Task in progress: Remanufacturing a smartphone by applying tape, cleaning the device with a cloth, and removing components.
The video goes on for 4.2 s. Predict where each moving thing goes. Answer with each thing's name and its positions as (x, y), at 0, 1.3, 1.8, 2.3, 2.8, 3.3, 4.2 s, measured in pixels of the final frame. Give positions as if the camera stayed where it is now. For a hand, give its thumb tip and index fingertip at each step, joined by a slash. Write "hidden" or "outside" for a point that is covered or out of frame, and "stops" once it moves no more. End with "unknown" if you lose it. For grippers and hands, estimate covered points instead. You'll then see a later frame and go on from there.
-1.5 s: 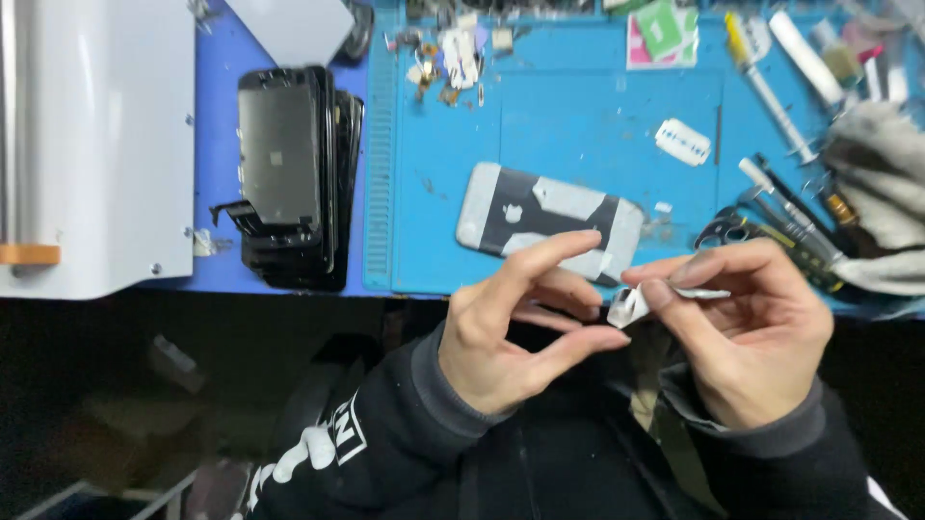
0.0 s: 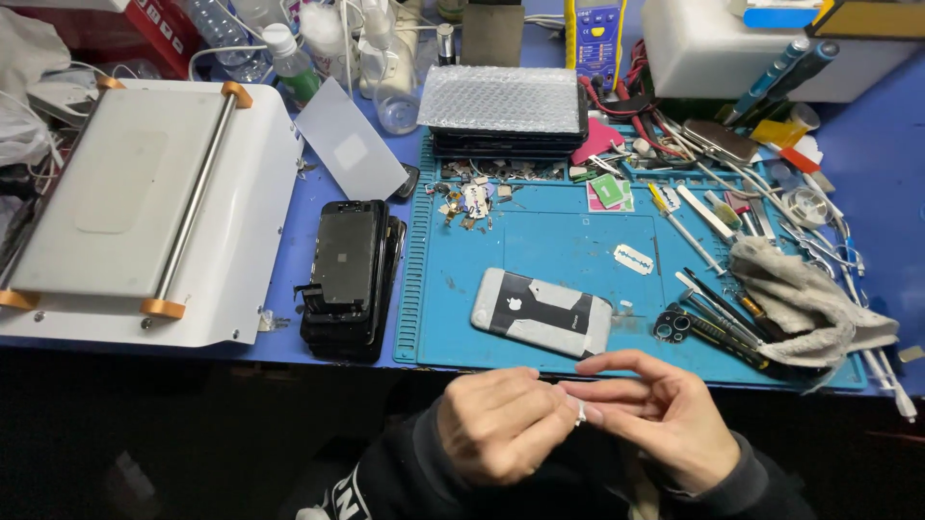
black iPhone with taped ends: (541, 313) (541, 313) (541, 313) (541, 313) (541, 313) (545, 350) (555, 315)
crumpled white tape scrap: (580, 413) (679, 488) hidden hidden hidden hidden hidden
white masking tape strip: (555, 295) (555, 295) (555, 295) (555, 295) (555, 295) (553, 330) (584, 313)
white masking tape strip: (543, 335) (543, 335) (543, 335) (543, 335) (543, 335) (547, 372) (548, 348)
left hand: (566, 420)/(571, 411) (628, 488)/(639, 469) unknown
right hand: (597, 411)/(587, 371) (709, 490)/(710, 470) outside outside/(798, 518) (776, 518)/(764, 518) (548, 343)/(555, 314) (599, 323)/(589, 306)

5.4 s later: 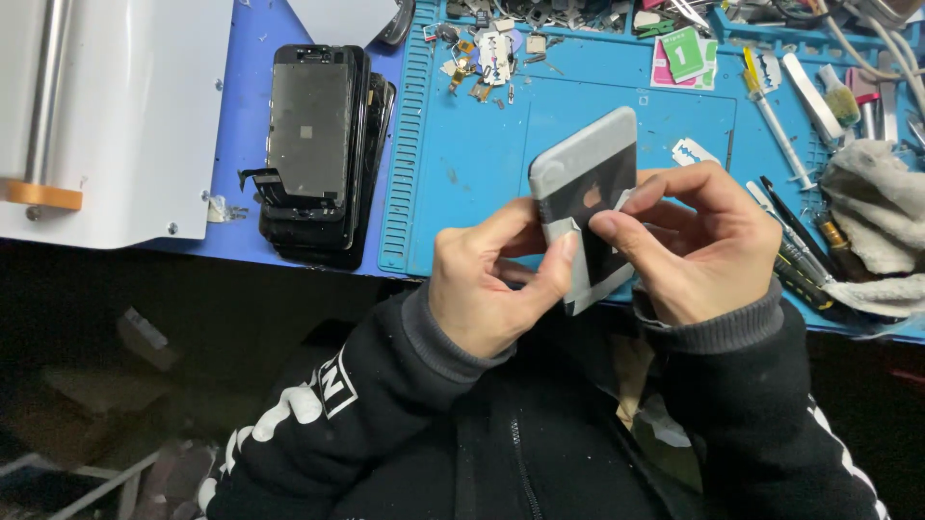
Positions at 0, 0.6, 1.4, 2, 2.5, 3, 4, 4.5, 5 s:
black iPhone with taped ends: (590, 211) (584, 203) (555, 196) (552, 205) (545, 203) (540, 195) (518, 206) stops
white masking tape strip: (623, 205) (615, 193) (599, 203) (603, 215) (602, 217) (604, 215) (586, 237) (590, 250) (610, 277)
white masking tape strip: (569, 254) (571, 250) (524, 229) (517, 224) (510, 222) (506, 216) (484, 230) (477, 222) (478, 221)
left hand: (572, 243)/(571, 217) (571, 242)/(569, 179) (571, 214)/(528, 171) (558, 212)/(519, 164) (551, 206)/(515, 160) (551, 202)/(508, 146) (565, 198)/(530, 153) (552, 184)/(529, 149) (540, 179)/(530, 148)
right hand: (607, 219)/(637, 194) (612, 200)/(633, 186) (609, 199)/(621, 188) (629, 210)/(635, 204) (630, 219)/(638, 213) (639, 218)/(649, 210) (604, 234)/(632, 240) (619, 246)/(661, 258) (644, 267)/(685, 272)

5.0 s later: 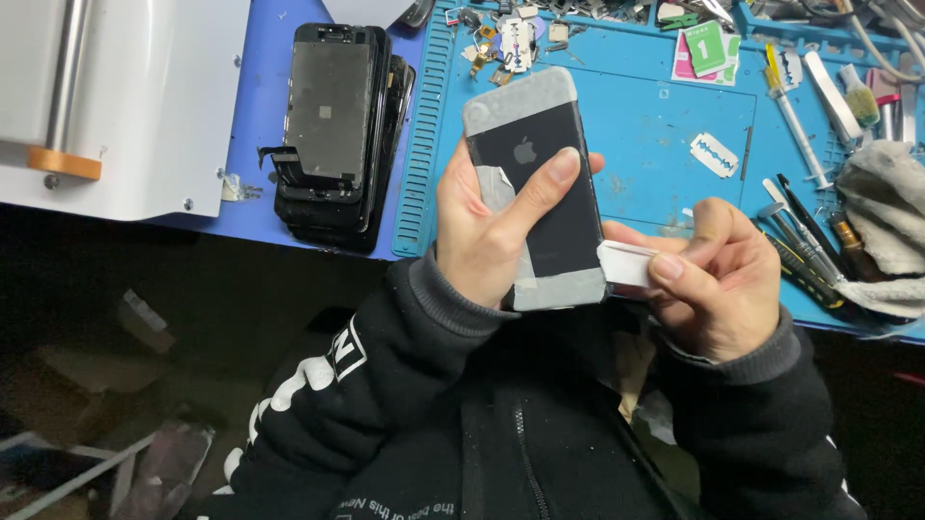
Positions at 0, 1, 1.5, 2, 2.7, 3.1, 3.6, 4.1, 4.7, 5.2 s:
black iPhone with taped ends: (536, 188) (540, 188) (533, 202) (529, 187) hidden hidden (551, 208) (570, 218) (636, 200) (625, 210)
white masking tape strip: (626, 264) (758, 302) hidden hidden hidden hidden hidden hidden hidden hidden
white masking tape strip: (500, 199) (502, 200) (497, 198) (490, 183) hidden hidden (516, 241) (535, 249) (591, 173) (565, 184)
left hand: (563, 158)/(554, 128) (554, 165)/(566, 144) (591, 193)/(553, 129) (577, 162)/(539, 106) unknown
right hand: (661, 254)/(702, 262) (757, 314)/(769, 314) (798, 391)/(838, 405) (767, 278)/(797, 272) (715, 360)/(740, 364) (704, 381)/(706, 363) (748, 430)/(731, 428) (616, 236)/(602, 192) (608, 244)/(663, 160) (566, 261)/(616, 181)

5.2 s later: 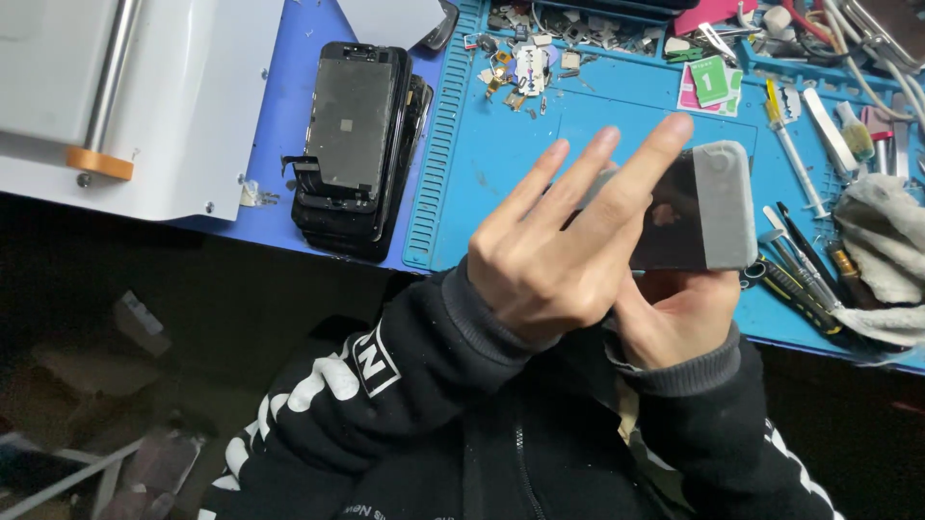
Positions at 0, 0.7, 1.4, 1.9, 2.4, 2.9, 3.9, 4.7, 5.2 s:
black iPhone with taped ends: (653, 211) (666, 215) (662, 243) (629, 223) (630, 218) (631, 223) (619, 222) (619, 230) (633, 235)
white masking tape strip: (598, 188) (646, 183) hidden hidden hidden hidden hidden hidden hidden
left hand: (628, 212)/(634, 187) (629, 190)/(632, 167) (665, 229)/(679, 199) (651, 216)/(663, 199) (653, 198)/(655, 182) (638, 229)/(672, 198) (636, 229)/(663, 191) (638, 240)/(661, 201) (643, 250)/(651, 212)
right hand: (597, 258)/(646, 185) (621, 253)/(667, 197) (674, 262)/(705, 240) (657, 253)/(673, 213) (664, 243)/(680, 214) (665, 242)/(683, 214) (648, 238)/(670, 202) (638, 247)/(665, 209) (643, 247)/(672, 204)

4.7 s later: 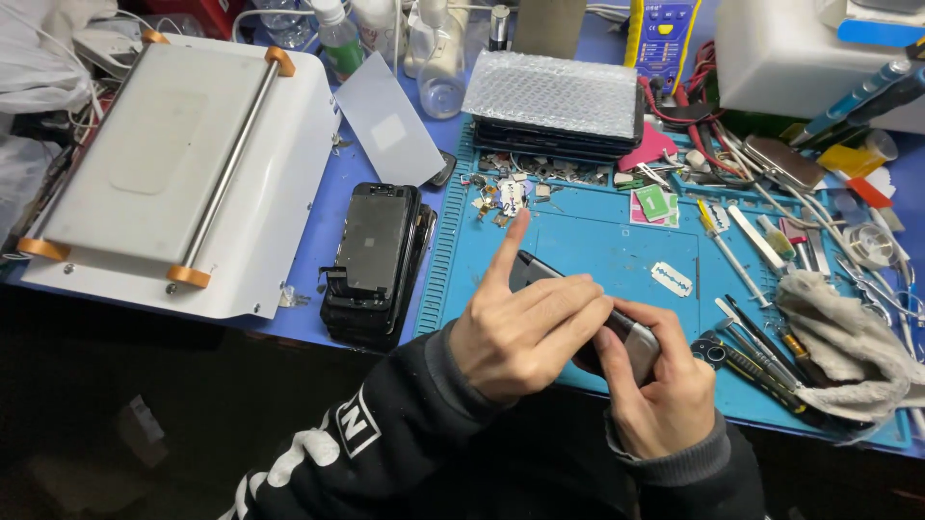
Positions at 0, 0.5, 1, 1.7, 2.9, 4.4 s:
left hand: (590, 324)/(599, 294) (595, 331)/(595, 302) (580, 300)/(589, 279) (583, 314)/(601, 289) (607, 314)/(596, 278) (573, 268)/(567, 271)

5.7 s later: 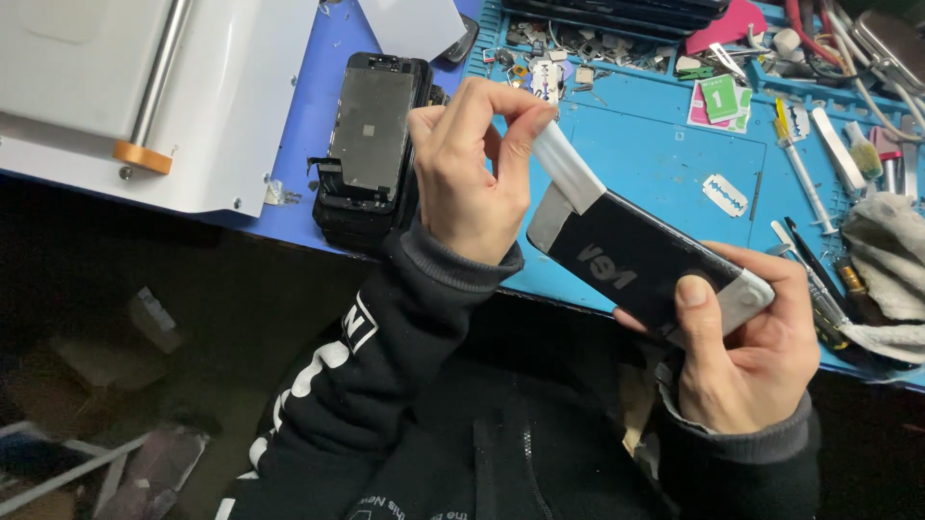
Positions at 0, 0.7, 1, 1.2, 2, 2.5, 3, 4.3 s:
black iPhone with taped ends: (646, 264) (658, 275) (627, 265) (617, 251) (633, 267) stops
white masking tape strip: (568, 165) (479, 144) hidden hidden hidden hidden hidden hidden
stack of black phone screens: (376, 150) (350, 131) (368, 137) stops
left hand: (549, 109)/(532, 119) (453, 117)/(449, 126) (610, 242)/(611, 226) (599, 276)/(646, 237) (651, 303)/(664, 280) (530, 195)/(540, 177) (555, 301)/(602, 228) (585, 312)/(586, 231)
right hand: (691, 279)/(714, 252) (713, 274)/(717, 239) (656, 262)/(671, 216) (639, 283)/(685, 198) (661, 303)/(652, 268) (802, 466)/(815, 467) (715, 486)/(720, 490) (770, 460)/(775, 446)

